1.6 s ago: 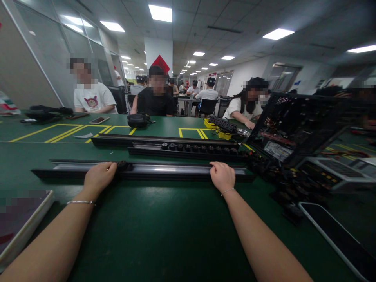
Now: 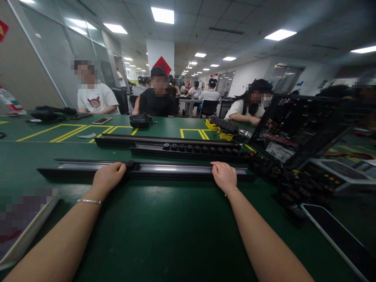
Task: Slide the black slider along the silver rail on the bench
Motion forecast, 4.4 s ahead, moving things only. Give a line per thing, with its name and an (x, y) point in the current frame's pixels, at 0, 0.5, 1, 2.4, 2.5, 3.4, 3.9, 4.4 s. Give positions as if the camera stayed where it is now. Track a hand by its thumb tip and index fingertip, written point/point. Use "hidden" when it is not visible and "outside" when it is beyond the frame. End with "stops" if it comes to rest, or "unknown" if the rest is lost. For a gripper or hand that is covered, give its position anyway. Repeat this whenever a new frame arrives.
black slider: (130, 165) (131, 165) (136, 165) (146, 166) (146, 166) (151, 166) stops
left hand: (124, 165)/(123, 167) (126, 166)/(126, 168) (133, 168)/(131, 169) (146, 173)/(142, 169) (146, 173)/(142, 169) (148, 173)/(147, 169) (148, 174)/(148, 167) (152, 176)/(150, 168)

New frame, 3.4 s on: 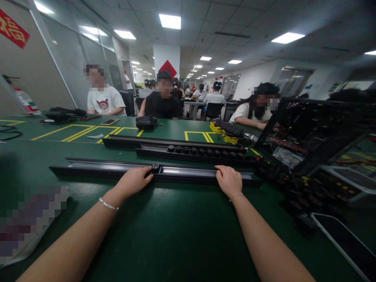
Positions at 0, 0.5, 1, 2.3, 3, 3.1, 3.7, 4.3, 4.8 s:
black slider: (156, 168) (156, 168) (158, 168) (166, 169) (169, 169) (169, 169) (171, 170) (178, 169) (180, 169)
left hand: (152, 175)/(151, 170) (153, 175)/(152, 169) (156, 178)/(155, 170) (160, 182)/(161, 173) (161, 182)/(164, 172) (160, 182)/(164, 172) (164, 184)/(167, 172) (167, 184)/(173, 171) (166, 185)/(173, 171)
right hand: (219, 171)/(215, 168) (219, 171)/(214, 168) (218, 170)/(214, 168) (219, 171)/(215, 168) (218, 171)/(214, 168) (218, 171)/(214, 168) (214, 172)/(210, 167) (186, 185)/(180, 174) (189, 184)/(182, 174)

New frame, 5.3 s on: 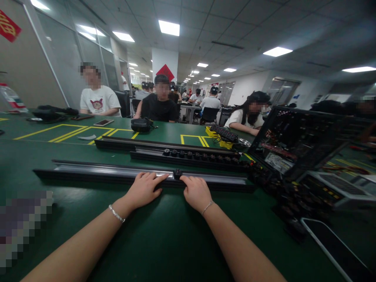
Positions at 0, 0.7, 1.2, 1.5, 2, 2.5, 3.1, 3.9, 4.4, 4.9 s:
black slider: (177, 174) (183, 174) (183, 174) (186, 174) (187, 175) (191, 174) (195, 175) (198, 175) (203, 176) (208, 176)
right hand: (188, 187)/(180, 179) (192, 186)/(185, 180) (193, 186)/(186, 180) (195, 185)/(189, 180) (197, 185)/(190, 181) (200, 185)/(194, 181) (203, 183)/(198, 182) (206, 181)/(202, 182) (210, 180)/(206, 182) (216, 180)/(211, 183)

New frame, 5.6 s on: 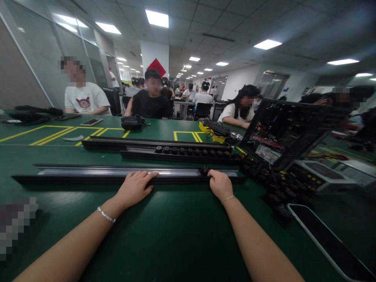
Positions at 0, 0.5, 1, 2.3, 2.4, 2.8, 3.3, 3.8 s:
black slider: (204, 170) (206, 171) (210, 171) (220, 169) (222, 170) (228, 170) (232, 170) (237, 170)
right hand: (213, 177)/(207, 177) (215, 176)/(209, 178) (219, 176)/(213, 177) (215, 171)/(221, 164) (216, 171)/(221, 163) (224, 171)/(227, 163) (228, 171)/(231, 165) (232, 171)/(236, 164)

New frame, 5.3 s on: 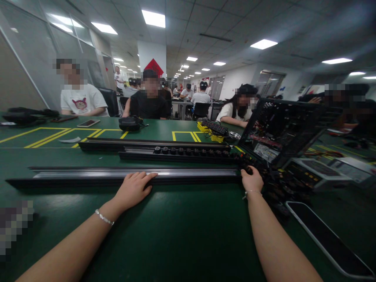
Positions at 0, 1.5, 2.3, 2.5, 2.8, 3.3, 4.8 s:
black slider: (248, 170) (263, 167) hidden hidden hidden hidden hidden
shorter black-edged rail: (180, 157) (180, 157) (179, 157) (178, 157) (176, 155) (171, 157) (159, 202)
row of black and silver sliders: (187, 151) (187, 151) (186, 152) (185, 151) (183, 150) (179, 150) (172, 190)
left hand: (151, 186)/(156, 174) (150, 186)/(157, 174) (154, 190)/(164, 179) (156, 189)/(165, 179) (157, 190)/(166, 178) (156, 190)/(165, 177) (118, 197)/(119, 191)
right hand: (242, 170)/(247, 167) (259, 169)/(267, 161) (191, 160)/(192, 157) (192, 159)/(192, 158) (190, 157)/(191, 156) (186, 159)/(188, 158) (181, 198)/(179, 200)

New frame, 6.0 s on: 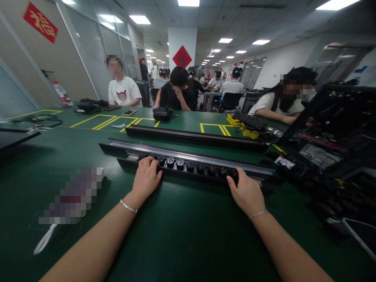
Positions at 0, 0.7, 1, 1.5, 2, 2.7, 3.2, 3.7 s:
row of black and silver sliders: (190, 166) (169, 163) (172, 162) (159, 156) stops
black slider: (234, 173) (211, 169) (211, 168) (209, 164) (207, 165) (202, 162) (202, 161) (205, 161)
left hand: (161, 171)/(160, 166) (171, 175)/(174, 169) (191, 177)/(193, 172) (189, 169)/(192, 167) (192, 171)/(189, 172) (187, 168)/(184, 169) stops
right hand: (229, 176)/(236, 169) (217, 178)/(216, 169) (216, 177)/(215, 168) (206, 164)/(208, 159) (203, 165)/(209, 165) (198, 163)/(202, 158) (199, 162)/(202, 157) (203, 163)/(206, 157)

